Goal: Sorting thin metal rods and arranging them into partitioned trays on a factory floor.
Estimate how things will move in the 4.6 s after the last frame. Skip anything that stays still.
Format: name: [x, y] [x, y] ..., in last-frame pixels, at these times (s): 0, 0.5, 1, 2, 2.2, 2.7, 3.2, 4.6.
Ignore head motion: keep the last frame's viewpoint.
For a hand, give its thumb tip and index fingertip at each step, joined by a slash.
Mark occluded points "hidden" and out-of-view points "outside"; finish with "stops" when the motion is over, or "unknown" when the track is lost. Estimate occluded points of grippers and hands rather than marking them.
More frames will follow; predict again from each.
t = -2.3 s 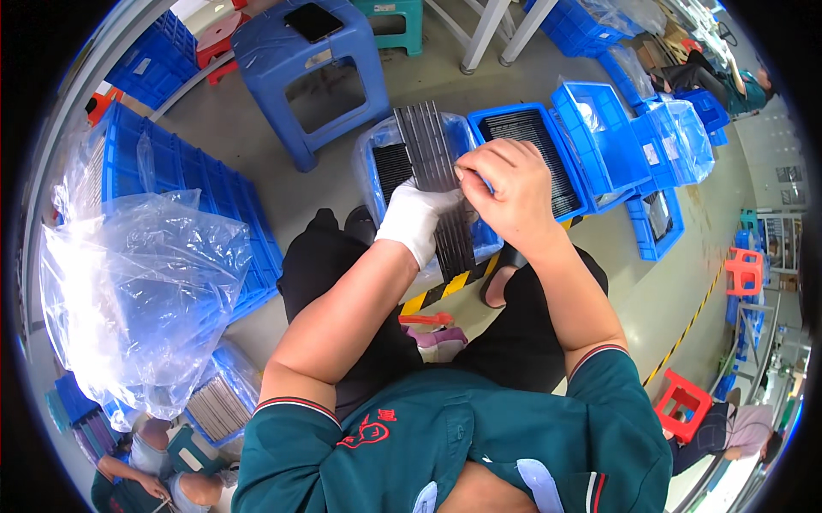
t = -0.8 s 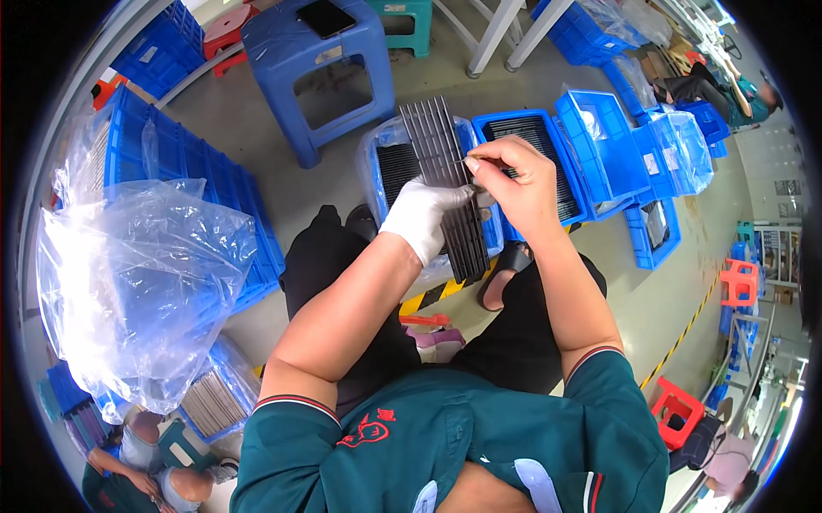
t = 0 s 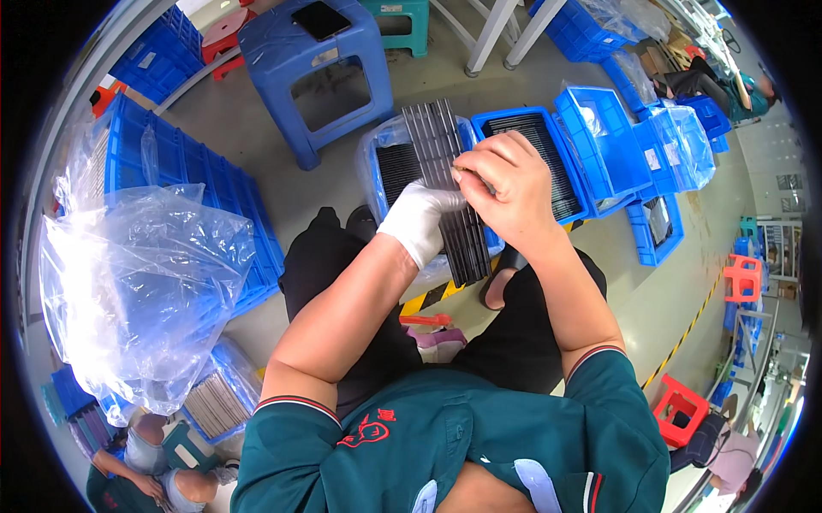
right hand: [468, 171]/[468, 165] [468, 171]/[470, 163] [453, 181]/[449, 177] [454, 175]/[455, 168] [458, 171]/[458, 165] [462, 170]/[463, 162] [457, 178]/[457, 175] [454, 176]/[454, 172]

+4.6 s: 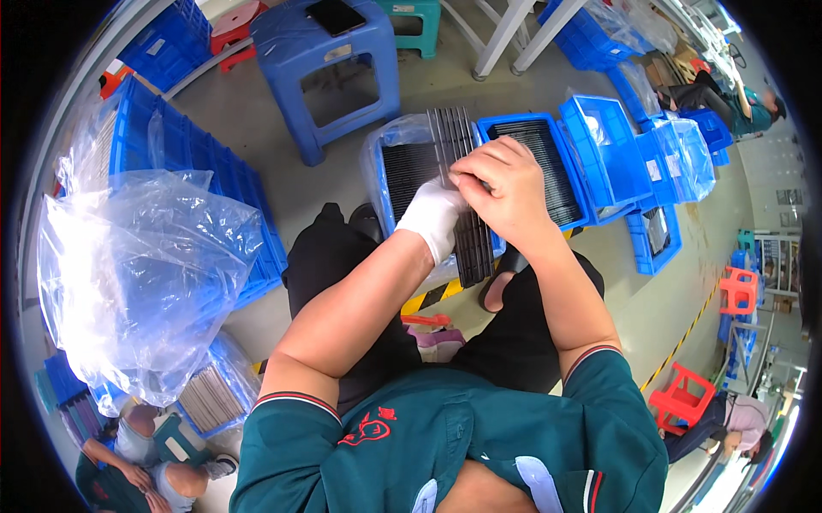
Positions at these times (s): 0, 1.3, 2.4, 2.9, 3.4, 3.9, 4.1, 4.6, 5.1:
bundle of thin black rods: [461, 194] [466, 189] [430, 173] stops
small metal scraper tool: hidden [445, 163] [472, 179] [463, 179] [466, 179] [462, 180] stops
left hand: [473, 180]/[475, 177] [481, 175]/[483, 167] [437, 149]/[447, 144] stops
right hand: [464, 176]/[465, 172] [456, 168]/[451, 159] [482, 183]/[485, 179] [475, 185]/[477, 181] [477, 182]/[480, 178] [469, 189]/[471, 185] [465, 190]/[466, 187] [465, 186]/[470, 180] [470, 184]/[473, 178]

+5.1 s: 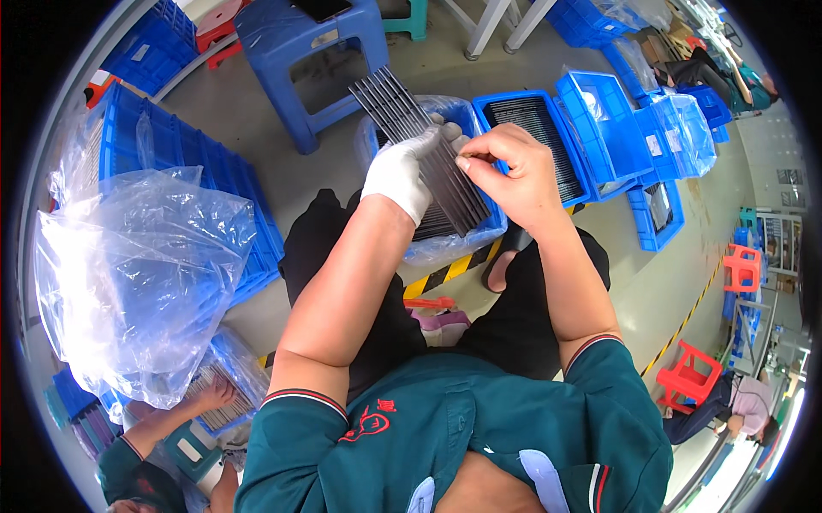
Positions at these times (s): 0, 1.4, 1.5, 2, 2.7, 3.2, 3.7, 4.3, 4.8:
right hand: [466, 160]/[469, 154] [454, 169]/[456, 165] [454, 169]/[456, 164] [450, 173]/[450, 169] [453, 170]/[455, 162] [449, 173]/[453, 166] [443, 173]/[448, 165] stops

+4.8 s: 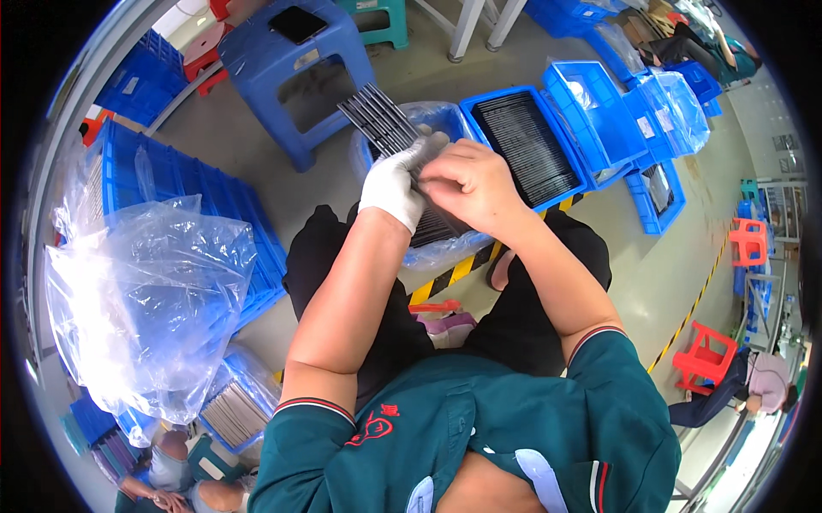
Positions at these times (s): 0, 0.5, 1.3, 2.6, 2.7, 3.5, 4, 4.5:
bundle of thin black rods: [408, 156] [436, 189] [512, 183] [544, 184] [543, 183] hidden hidden hidden
small metal scraper tool: hidden hidden [604, 246] [628, 237] [627, 236] [626, 236] [627, 238] [613, 256]
left hand: [420, 139]/[425, 132] [444, 165]/[450, 168] [533, 191]/[530, 191] [547, 188]/[547, 174] [546, 190]/[549, 175] [537, 164]/[537, 161] [537, 173]/[538, 166] [398, 178]/[392, 173]
right hand: [433, 184]/[432, 176] [497, 211]/[503, 206] [607, 256]/[613, 244] [634, 250]/[635, 240] [634, 249]/[635, 239] [632, 249]/[634, 238] [634, 251]/[635, 240] [618, 267]/[618, 249]

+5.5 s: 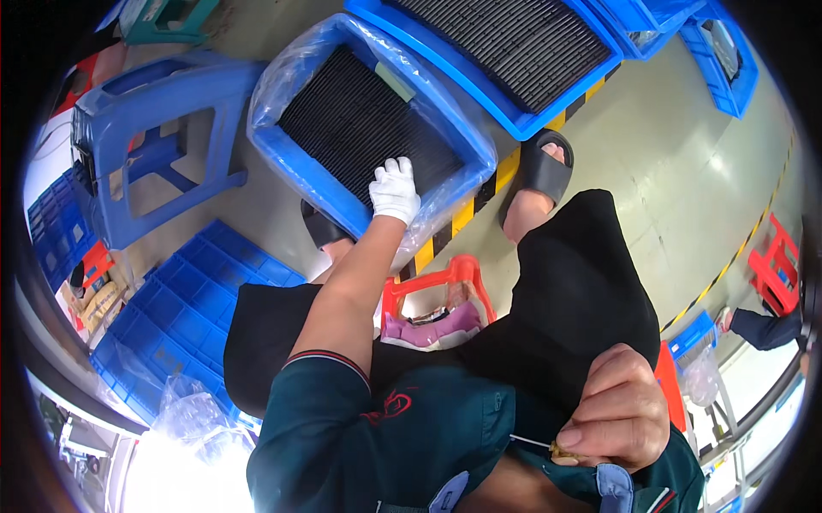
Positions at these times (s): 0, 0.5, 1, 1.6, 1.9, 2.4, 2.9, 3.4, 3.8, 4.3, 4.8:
bundle of thin black rods: hidden [396, 176] [393, 177] [403, 184] [404, 182] [411, 179] [412, 183] [408, 179] [406, 177] [329, 207] [239, 328]
small metal scraper tool: [543, 446] [545, 445] [545, 447] [545, 446] [545, 443] [548, 443] [546, 447] [546, 445] [548, 443] [470, 364] [276, 322]
left hand: [408, 191]/[402, 162] [403, 170]/[401, 166] [400, 186]/[403, 175] [412, 189]/[415, 183] [421, 186]/[412, 168] [416, 181]/[414, 177] [419, 185]/[416, 184] [425, 179]/[425, 174] [428, 172]/[427, 172] [287, 191]/[307, 157] [188, 305]/[183, 303]
right hand: [540, 464]/[554, 443] [554, 466]/[562, 439] [549, 461]/[561, 442] [545, 465]/[560, 439] [554, 469]/[563, 439] [557, 468]/[565, 440] [549, 464]/[563, 440] [550, 465]/[564, 439] [556, 456]/[565, 436] [495, 376]/[498, 359] [316, 342]/[307, 316]

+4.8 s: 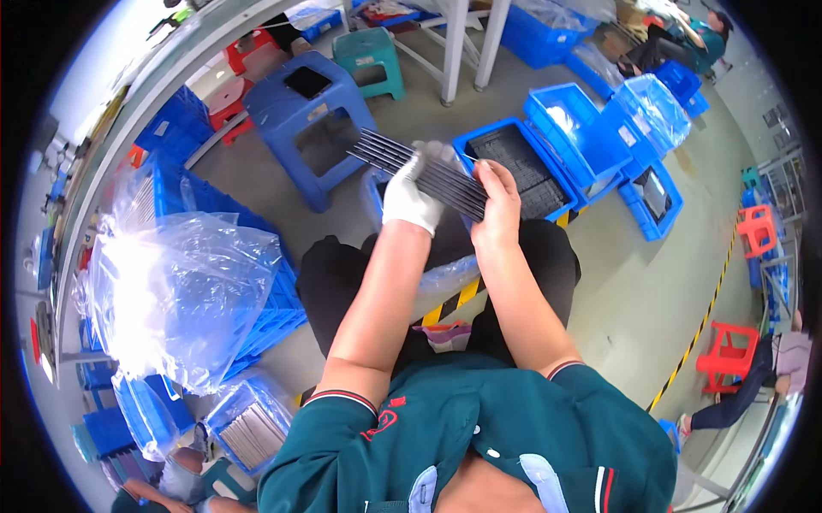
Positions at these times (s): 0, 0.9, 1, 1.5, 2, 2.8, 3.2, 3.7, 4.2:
bundle of thin black rods: [424, 173] [446, 185] [454, 191] [456, 203] [454, 206] [448, 203] [447, 203] [446, 204] [427, 196]
small metal scraper tool: [471, 160] [473, 99] [467, 101] [442, 130] [441, 133] [441, 130] [438, 130] [436, 129] [445, 140]
left hand: [415, 148]/[419, 144] [454, 177]/[469, 173] [462, 187]/[477, 184] [469, 208]/[477, 203] [468, 209]/[480, 204] [464, 209]/[473, 200] [463, 209]/[473, 200] [463, 212]/[470, 200] [445, 195]/[450, 184]
right hand: [487, 165]/[486, 161] [483, 99]/[481, 97] [477, 103]/[474, 98] [438, 137]/[436, 135] [438, 138]/[436, 134] [442, 133]/[440, 127] [438, 135]/[437, 128] [439, 131]/[437, 125] [452, 137]/[452, 133]

